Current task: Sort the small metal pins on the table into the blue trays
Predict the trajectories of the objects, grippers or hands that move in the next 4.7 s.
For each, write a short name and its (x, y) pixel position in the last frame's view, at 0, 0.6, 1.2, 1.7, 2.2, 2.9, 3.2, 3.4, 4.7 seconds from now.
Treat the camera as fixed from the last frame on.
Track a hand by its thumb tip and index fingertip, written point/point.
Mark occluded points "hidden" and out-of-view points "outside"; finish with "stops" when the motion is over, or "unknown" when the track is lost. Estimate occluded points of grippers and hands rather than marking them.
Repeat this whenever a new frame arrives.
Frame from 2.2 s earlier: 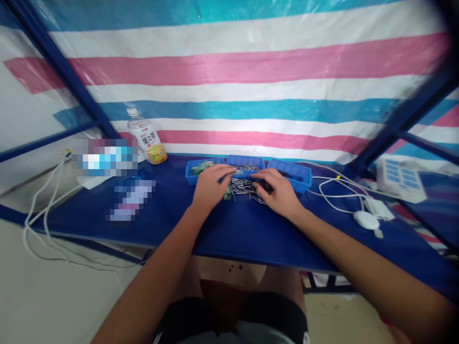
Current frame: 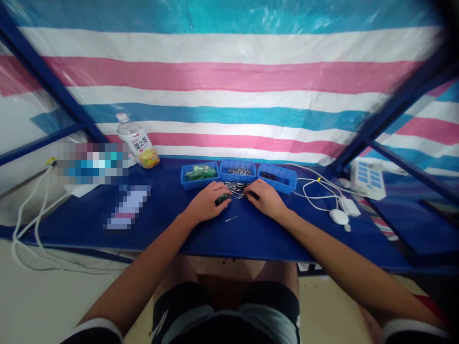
pile of small metal pins: (237, 190) (237, 193) (237, 198) (230, 194) (229, 195) (232, 197) (232, 198) (232, 198) (234, 195)
left hand: (230, 200)/(234, 197) (233, 200)/(239, 190) (237, 194)/(243, 188) (236, 191)/(239, 175) (238, 192)/(246, 187) (237, 187)/(235, 185) (237, 190)/(235, 188) (239, 190)/(235, 183) (235, 188)/(238, 184)
right hand: (248, 195)/(242, 195) (246, 191)/(248, 184) (248, 192)/(247, 182) (251, 187)/(245, 181) (246, 190)/(247, 189) (246, 191)/(243, 186) (244, 192)/(242, 190) stops

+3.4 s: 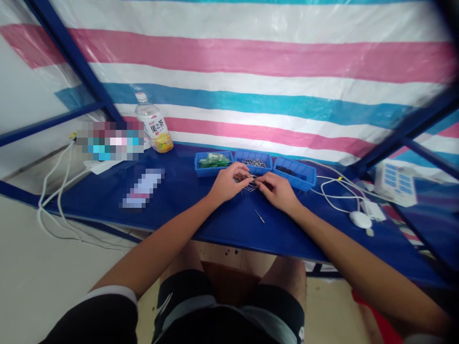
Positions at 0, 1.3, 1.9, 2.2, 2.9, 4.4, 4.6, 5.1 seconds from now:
left hand: (253, 181)/(249, 173) (248, 179)/(252, 174) (251, 182)/(253, 180) (251, 183)/(258, 176) (250, 186)/(248, 188) (247, 185)/(252, 186) (248, 187)/(251, 188) (249, 186)/(252, 178)

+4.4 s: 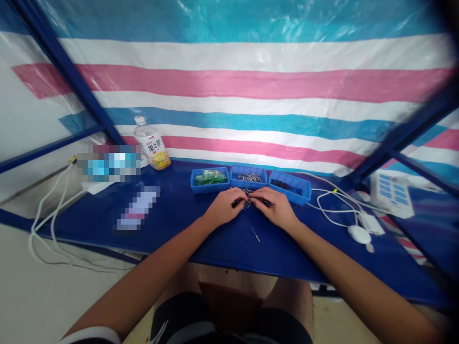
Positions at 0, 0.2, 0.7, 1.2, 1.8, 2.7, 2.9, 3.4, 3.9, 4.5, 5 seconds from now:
pile of small metal pins: (248, 201) (249, 201) (250, 201) (259, 202) (249, 200) stops
left hand: (244, 202)/(249, 202) (245, 203)/(248, 204) (245, 202)/(248, 194) (243, 195)/(246, 190) (244, 196)/(246, 193) (248, 200)/(253, 199) (248, 199)/(252, 195) (248, 201)/(255, 193) (250, 201)/(256, 191) (246, 198)/(245, 197) (249, 199)/(248, 194)
right hand: (254, 201)/(249, 197) (253, 203)/(248, 200) (256, 203)/(253, 203) (280, 185)/(277, 182) (256, 203)/(249, 201) (258, 200)/(252, 199) (260, 198)/(254, 191) (257, 197)/(254, 195) (256, 199)/(253, 197) stops

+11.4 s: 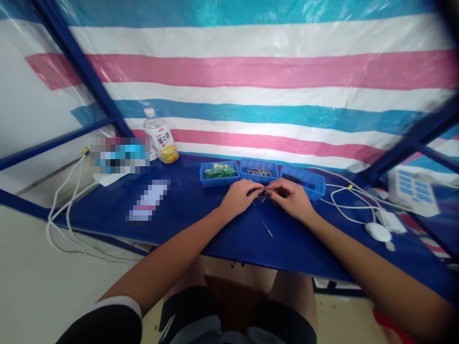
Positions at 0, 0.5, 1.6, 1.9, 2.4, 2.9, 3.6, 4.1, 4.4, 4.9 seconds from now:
left hand: (261, 191)/(266, 190) (261, 189)/(265, 180) (262, 191)/(259, 190) (261, 191)/(259, 190) (259, 188)/(261, 186) (255, 183)/(258, 183) (255, 185)/(258, 183) (260, 190)/(263, 184) (260, 191)/(265, 188) (259, 191)/(266, 191)
right hand: (269, 192)/(267, 190) (270, 194)/(265, 182) (272, 192)/(266, 179) (268, 193)/(265, 190) (272, 186)/(269, 187) (265, 194)/(260, 191) (267, 196)/(261, 197) (271, 190)/(267, 187) (267, 192)/(266, 190) (266, 196)/(265, 195)

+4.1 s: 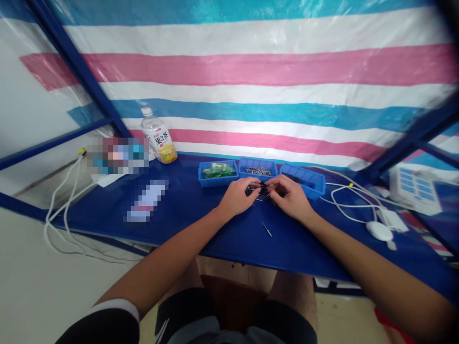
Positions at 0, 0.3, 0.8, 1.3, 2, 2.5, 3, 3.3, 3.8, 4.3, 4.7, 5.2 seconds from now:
left hand: (259, 190)/(263, 183) (259, 191)/(264, 187) (258, 191)/(265, 191) (261, 191)/(264, 184) (256, 188)/(260, 176) (258, 193)/(261, 187) (261, 194)/(264, 184) (261, 190)/(265, 183) (261, 192)/(266, 188) (259, 192)/(260, 190) (262, 192)/(262, 176) (258, 189)/(259, 171)
right hand: (270, 190)/(266, 187) (266, 192)/(265, 189) (265, 195)/(264, 194) (268, 192)/(266, 190) (266, 193)/(262, 188) (266, 192)/(264, 188) (266, 196)/(264, 186) (270, 193)/(266, 189) (268, 193)/(265, 194) (266, 192)/(265, 192) (265, 193)/(262, 194) (284, 173)/(280, 178)

